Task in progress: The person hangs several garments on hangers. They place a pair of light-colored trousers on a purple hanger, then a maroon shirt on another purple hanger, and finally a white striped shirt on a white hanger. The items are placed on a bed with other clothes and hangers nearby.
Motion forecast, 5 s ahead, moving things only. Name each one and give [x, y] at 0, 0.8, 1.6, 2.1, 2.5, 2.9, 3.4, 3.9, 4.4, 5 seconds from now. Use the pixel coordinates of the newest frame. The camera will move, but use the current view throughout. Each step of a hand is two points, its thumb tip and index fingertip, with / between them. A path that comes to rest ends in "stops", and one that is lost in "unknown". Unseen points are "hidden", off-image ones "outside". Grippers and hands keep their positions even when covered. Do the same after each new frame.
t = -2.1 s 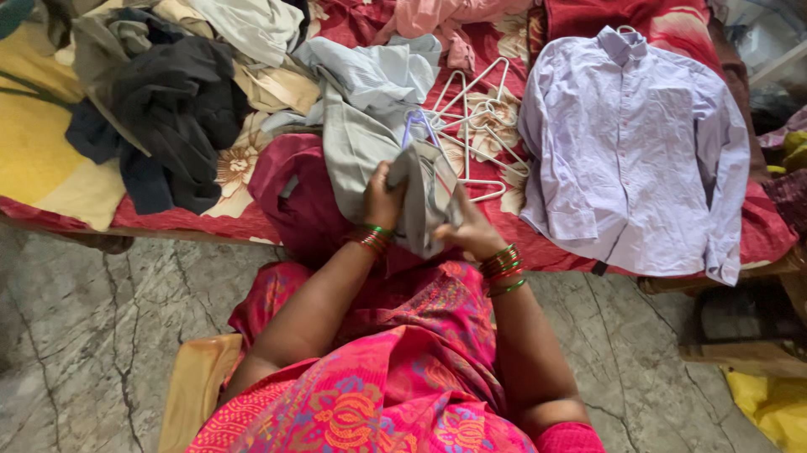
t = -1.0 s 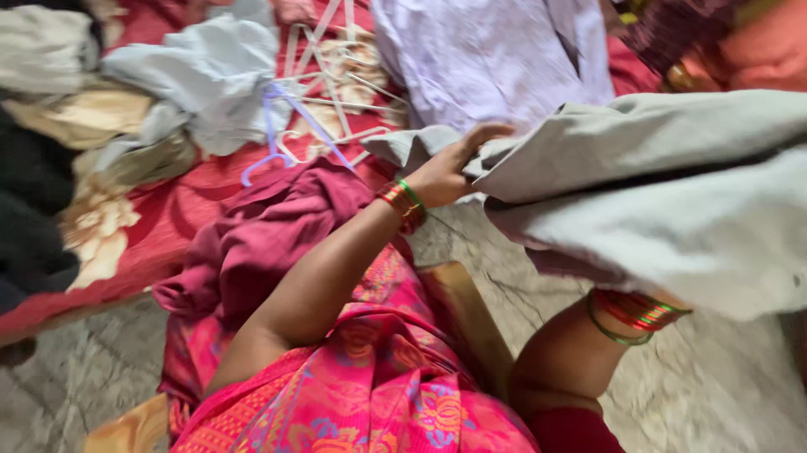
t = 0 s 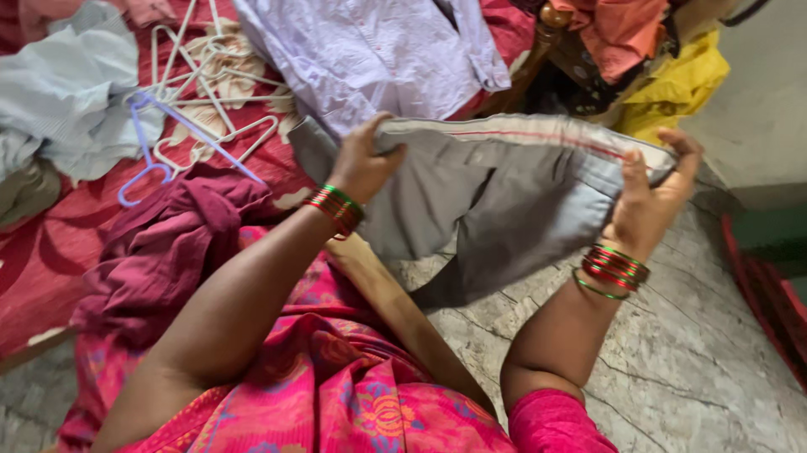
light grey trousers: [485, 201] [422, 213] [422, 225] [424, 218] [465, 209] [466, 213] [467, 168] [473, 145] [444, 177] [457, 171]
left hand: [405, 148]/[401, 122] [447, 158]/[446, 141] [435, 189]/[461, 138] [421, 178]/[419, 152] [417, 203]/[468, 195] [408, 134]/[454, 125] [431, 112]/[479, 97] [412, 121]/[481, 93] [375, 122]/[438, 107] [415, 149]/[449, 81]
right hand: [627, 147]/[658, 140] [464, 199]/[467, 178] [455, 176]/[458, 163] [454, 201]/[457, 182] [536, 157]/[533, 148] [514, 183]/[531, 156] [605, 111]/[580, 82] [578, 74]/[550, 55] [565, 94]/[553, 74] [554, 91]/[563, 86]

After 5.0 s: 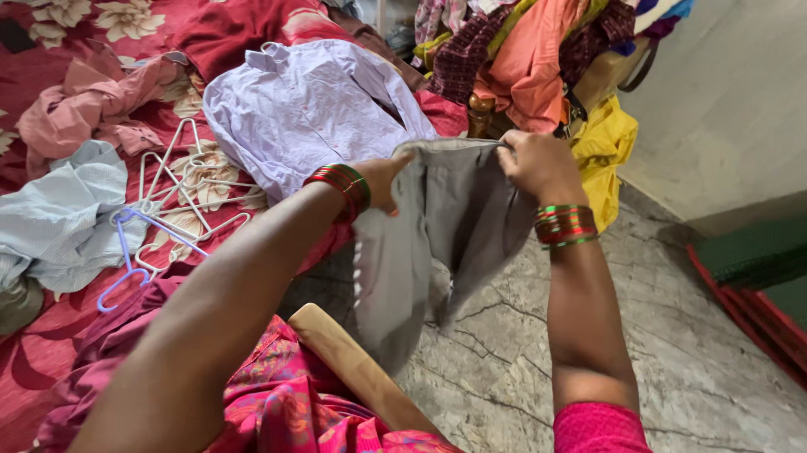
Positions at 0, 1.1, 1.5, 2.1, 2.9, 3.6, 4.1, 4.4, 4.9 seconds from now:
light grey trousers: [429, 226] [403, 256] [405, 245] [396, 242] [361, 140] [291, 198] [283, 192] [283, 195] [310, 202]
purple plastic hanger: [145, 247] [145, 247] [145, 247] [145, 247] [145, 247] [190, 255] [179, 261] [167, 267] [226, 223]
left hand: [390, 212]/[412, 152] [398, 153]/[407, 149] [400, 155]/[409, 147] [387, 150]/[382, 124] [338, 171]/[344, 149] [281, 266]/[275, 255] [252, 273]/[249, 260] [231, 272]/[212, 267] [243, 272]/[239, 260]
right hand: [496, 149]/[504, 145] [392, 187]/[404, 127] [418, 154]/[429, 122] [380, 208]/[411, 142] [369, 149]/[372, 140] [303, 189]/[302, 183] [290, 192]/[295, 181] [291, 190]/[297, 177] [321, 191]/[326, 182]

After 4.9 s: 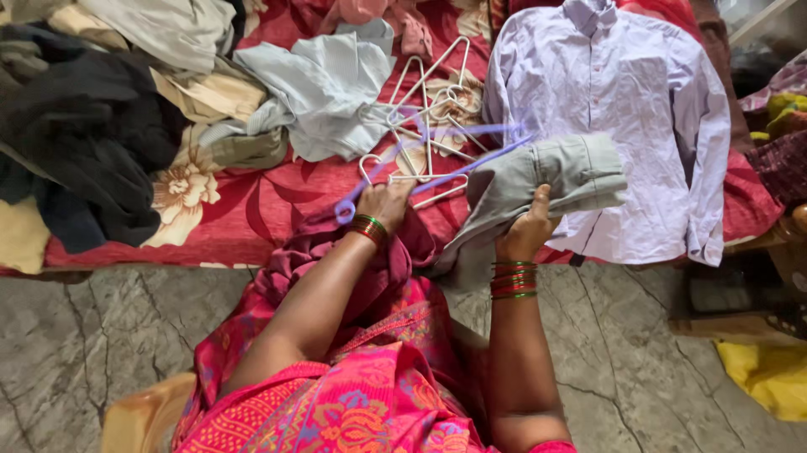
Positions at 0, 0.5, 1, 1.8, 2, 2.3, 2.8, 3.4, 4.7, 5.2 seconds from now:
light grey trousers: [523, 186] [504, 178] [515, 170] [515, 162] [518, 160] [521, 145] [544, 180] [581, 256] [579, 218] [574, 175]
purple plastic hanger: [435, 157] [423, 180] [486, 131] [557, 206] [538, 243] [547, 198] [605, 176] [725, 311] [690, 298] [577, 292]
left hand: [411, 201]/[413, 187] [384, 193]/[375, 186] [437, 149]/[444, 142] [492, 232]/[512, 213] [485, 228]/[483, 220] [463, 187]/[439, 181] [520, 169]/[512, 171] [604, 216]/[575, 200] [563, 166]/[564, 161] [560, 64]/[564, 66]
right hand: [545, 187]/[552, 176] [518, 182]/[527, 171] [521, 176]/[531, 164] [455, 169]/[483, 137] [454, 172]/[483, 126] [467, 186]/[514, 144] [515, 240]/[551, 190] [639, 257]/[638, 239] [665, 230]/[657, 216] [604, 251]/[591, 242]

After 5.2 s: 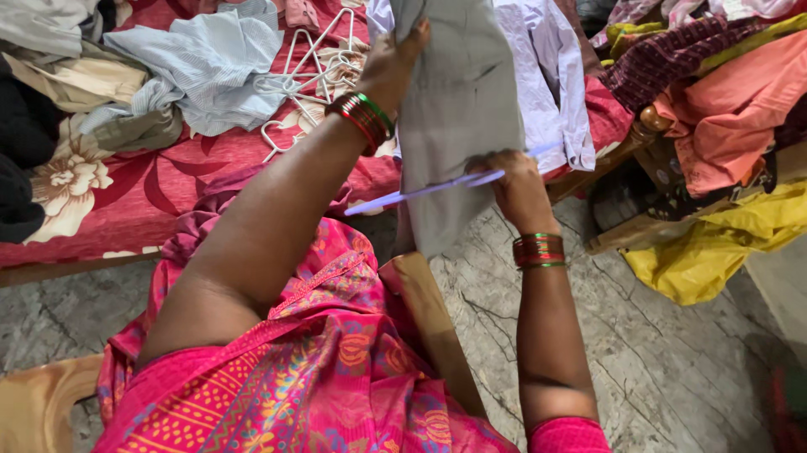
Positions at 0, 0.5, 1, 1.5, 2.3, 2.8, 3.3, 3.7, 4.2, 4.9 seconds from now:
light grey trousers: [456, 120] [418, 151] [423, 156] [386, 111] [258, 59] [288, 28] [229, 8] [213, 84] [260, 126] [257, 159]
purple plastic hanger: [454, 184] [464, 147] [471, 46] outside outside outside outside outside outside [235, 75]
left hand: [420, 25]/[425, 29] [343, 31]/[343, 50] [302, 34]/[334, 52] [317, 90]/[310, 52] [176, 45]/[157, 25] [256, 153]/[224, 118] [221, 175]/[200, 155] [158, 96]/[93, 39] [179, 95]/[178, 87] [231, 155]/[220, 133]
right hand: [490, 173]/[478, 169] [513, 127]/[502, 124] [518, 28]/[512, 27] outside outside unknown

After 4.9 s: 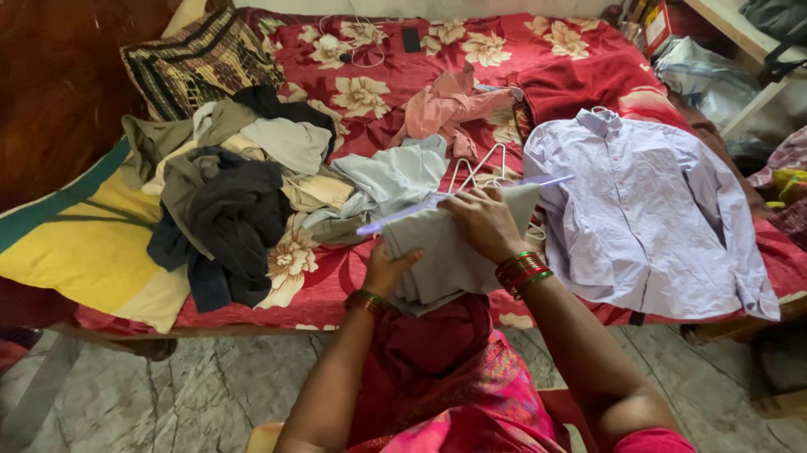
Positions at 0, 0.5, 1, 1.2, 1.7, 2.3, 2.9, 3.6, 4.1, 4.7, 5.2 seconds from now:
light grey trousers: [441, 258] [446, 255] [449, 239] [458, 239] [463, 240] [524, 257] [508, 273] [497, 278] [491, 288] [496, 244] [496, 244]
purple plastic hanger: [448, 201] [459, 175] [444, 149] [452, 150] [476, 138] [518, 158] [518, 187] [507, 195] [497, 220] [482, 195] [482, 195]
maroon button-up shirt: [429, 337] [429, 337] [429, 337] [429, 337] [429, 337] [429, 337] [414, 317] [376, 255] [380, 253] [351, 235] [355, 234]
left hand: [418, 251]/[409, 232] [378, 225]/[406, 212] [377, 215]/[390, 206] [378, 222]/[392, 213] [385, 209]/[399, 203] [448, 245]/[457, 233] [401, 309]/[398, 304] [392, 282]/[374, 252] [352, 238]/[352, 230] [363, 225]/[371, 211] [357, 268]/[347, 241]
right hand: [454, 219]/[441, 204] [462, 216]/[444, 207] [482, 197]/[497, 173] [524, 184]/[548, 168] [519, 194]/[513, 193] [584, 179]/[581, 175] [566, 212]/[560, 209] [551, 220]/[543, 220] [521, 235]/[556, 237] [391, 243]/[382, 210] [402, 187]/[386, 165]

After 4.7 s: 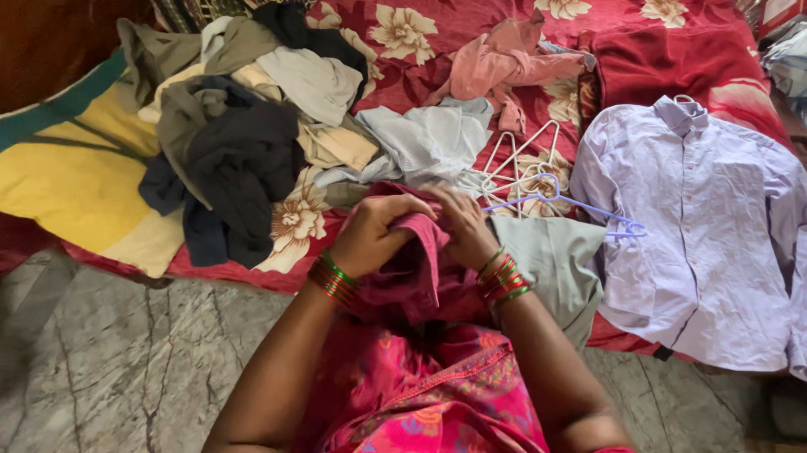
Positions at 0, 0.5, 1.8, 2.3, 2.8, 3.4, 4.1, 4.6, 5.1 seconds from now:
light grey trousers: [555, 271] [555, 271] [555, 271] [555, 271] [555, 271] [555, 271] [532, 266] [521, 262] [524, 261]
purple plastic hanger: [555, 205] [555, 205] [555, 205] [555, 205] [555, 205] [555, 205] [550, 196] [540, 196] [550, 190]
maroon button-up shirt: [410, 258] [424, 258] [403, 251] [379, 197] [363, 195] [374, 203] [363, 201] [361, 199] [353, 199]
left hand: [413, 224]/[426, 209] [390, 258]/[383, 225] [247, 219]/[230, 200] [283, 176]/[262, 149] [336, 206]/[319, 192] [423, 312]/[419, 284] [393, 266]/[392, 261] [407, 313]/[403, 265] [423, 259]/[419, 244]
right hand: [434, 235]/[430, 196] [474, 191]/[460, 160] [582, 192]/[683, 146] [516, 151]/[568, 109] [446, 227]/[469, 195] [523, 181]/[551, 163] [598, 234]/[591, 241] [561, 228]/[558, 227] [572, 217]/[569, 205]

